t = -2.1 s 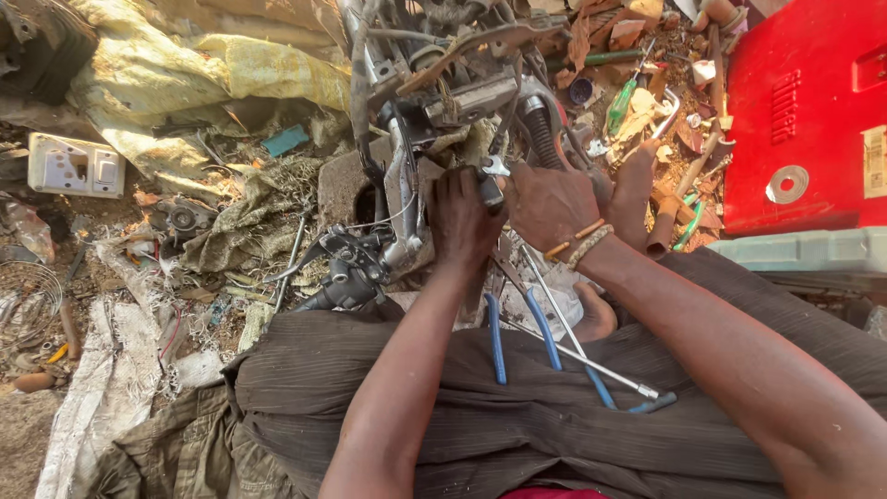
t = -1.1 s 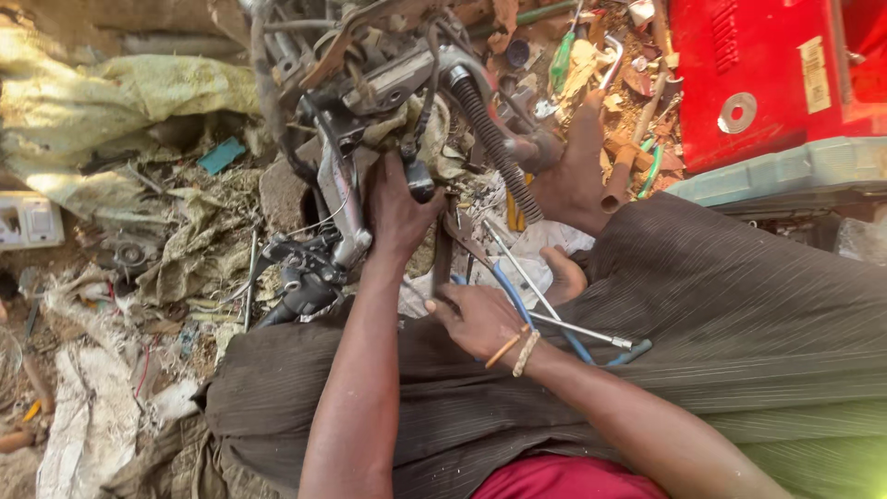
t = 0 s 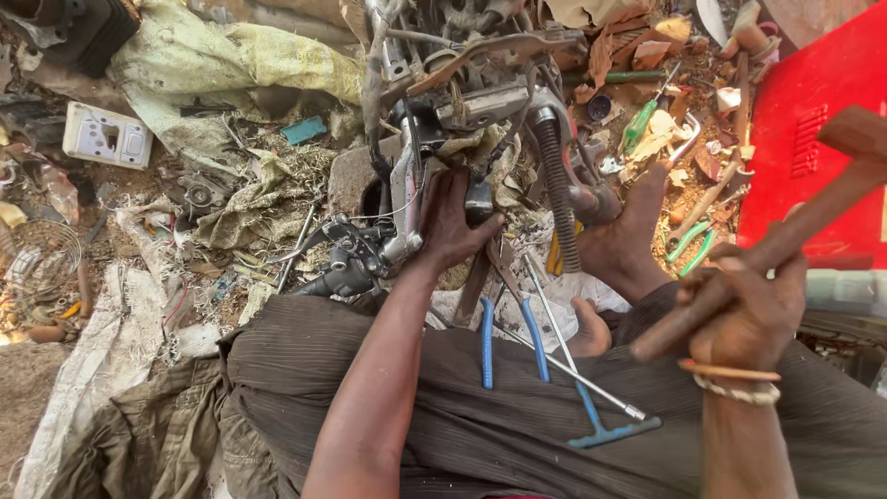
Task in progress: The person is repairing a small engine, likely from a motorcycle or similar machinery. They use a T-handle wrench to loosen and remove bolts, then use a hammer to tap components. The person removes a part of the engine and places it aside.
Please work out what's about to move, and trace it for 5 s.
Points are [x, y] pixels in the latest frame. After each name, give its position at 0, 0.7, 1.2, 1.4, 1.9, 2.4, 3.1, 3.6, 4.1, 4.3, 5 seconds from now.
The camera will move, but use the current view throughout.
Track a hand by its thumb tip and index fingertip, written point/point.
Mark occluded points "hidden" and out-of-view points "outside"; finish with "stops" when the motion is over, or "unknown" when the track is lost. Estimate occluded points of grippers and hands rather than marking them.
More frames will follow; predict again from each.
wooden-handled hammer: [787, 236] [541, 216] [534, 223] [595, 179] [671, 149] [708, 138] [713, 182] [688, 150] [666, 156] [621, 170] [589, 203]
left hand: [500, 218]/[466, 168] [490, 225]/[465, 174] [486, 224]/[463, 171] [486, 225]/[463, 171] [484, 226]/[460, 174] [485, 224]/[462, 174] [488, 224]/[462, 171] [488, 227]/[458, 175] [488, 232]/[462, 180] [486, 232]/[459, 179] [480, 228]/[453, 176]
right hand: [747, 270]/[780, 226] [535, 244]/[543, 258] [529, 243]/[527, 242] [584, 229]/[579, 235] [632, 216]/[625, 202] [655, 211]/[650, 184] [648, 207]/[653, 183] [649, 223]/[638, 229] [641, 228]/[635, 234] [597, 228]/[594, 239] [587, 233]/[581, 224]

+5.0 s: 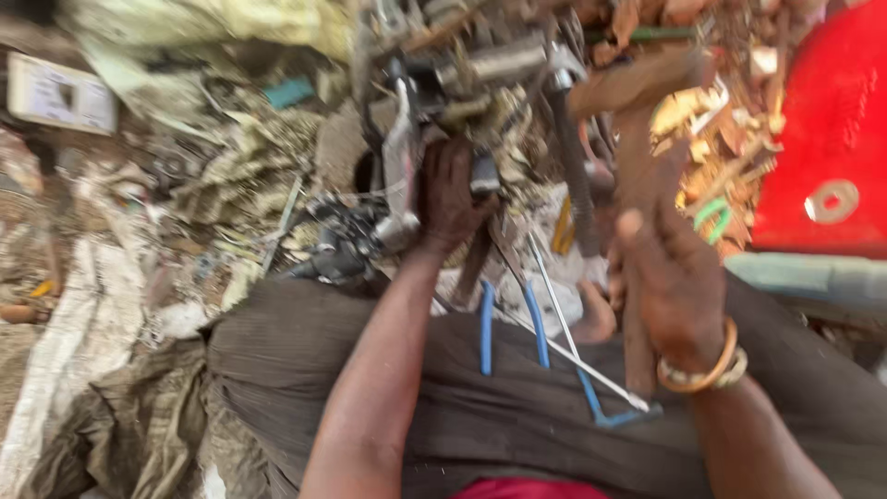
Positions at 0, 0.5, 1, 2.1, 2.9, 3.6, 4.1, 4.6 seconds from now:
wooden-handled hammer: [638, 187] [752, 199] [719, 247] stops
small black metal motorcycle part with hose: [482, 172] [483, 187] [488, 188] [487, 182] [509, 175] [541, 165] hidden hidden
left hand: [497, 203]/[470, 146] [497, 199]/[473, 148] [501, 198]/[480, 153] [511, 206]/[477, 159] [530, 217]/[499, 154] [546, 185]/[525, 167] [544, 167]/[548, 126] [573, 168]/[581, 138]
right hand: [629, 220]/[620, 208] [743, 228]/[764, 205] [610, 328]/[625, 342] [520, 358]/[519, 340] [467, 195]/[471, 190] [467, 186]/[473, 181] [453, 175]/[460, 167] [486, 149]/[495, 140]

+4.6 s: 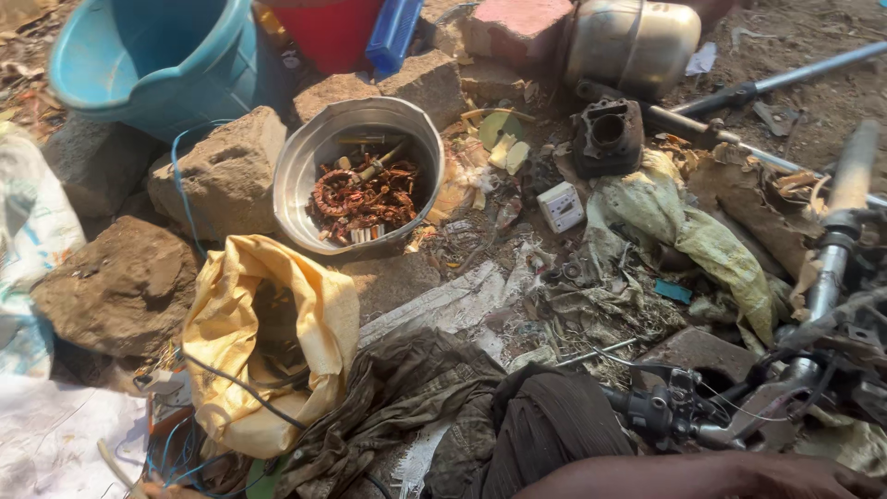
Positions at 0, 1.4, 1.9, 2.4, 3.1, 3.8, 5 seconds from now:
left hand: outside outside/[835, 497] outside outside outside/[826, 471] [786, 496]/[820, 478] [784, 490]/[797, 475]
right hand: [765, 425]/[777, 427] outside outside outside outside outside outside

